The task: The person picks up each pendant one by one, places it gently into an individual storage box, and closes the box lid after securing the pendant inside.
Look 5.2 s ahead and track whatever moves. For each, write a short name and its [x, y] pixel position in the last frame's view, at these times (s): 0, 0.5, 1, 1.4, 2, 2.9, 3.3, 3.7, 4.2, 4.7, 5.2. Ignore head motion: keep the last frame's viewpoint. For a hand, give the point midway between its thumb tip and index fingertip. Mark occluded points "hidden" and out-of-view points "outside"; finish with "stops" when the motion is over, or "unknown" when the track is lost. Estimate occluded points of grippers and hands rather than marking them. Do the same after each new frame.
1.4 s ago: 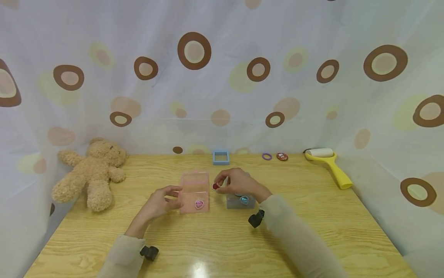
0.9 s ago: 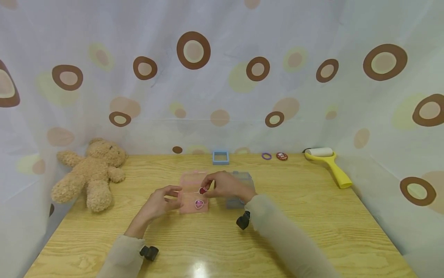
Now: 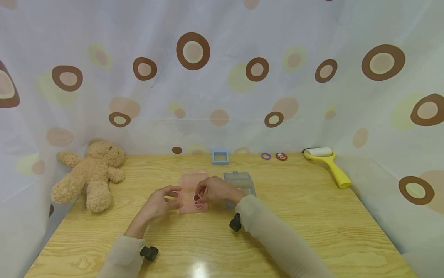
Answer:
pink gem pendant: [197, 198] [197, 201] [189, 203] stops
right hand: [203, 197] [203, 197] [204, 193] [208, 184] [209, 179] [210, 174] [212, 167] [211, 168] [210, 173] [210, 187] [209, 192]

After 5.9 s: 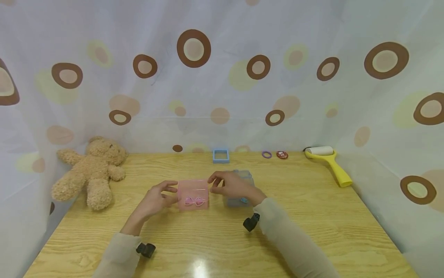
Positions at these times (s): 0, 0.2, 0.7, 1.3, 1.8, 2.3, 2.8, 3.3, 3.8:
left hand: [186, 187] [185, 185] [199, 180] [223, 185] [234, 189] stops
right hand: [215, 185] [221, 180] [240, 170] [252, 168] [254, 170] [254, 173] [256, 167] [258, 162] [260, 163]

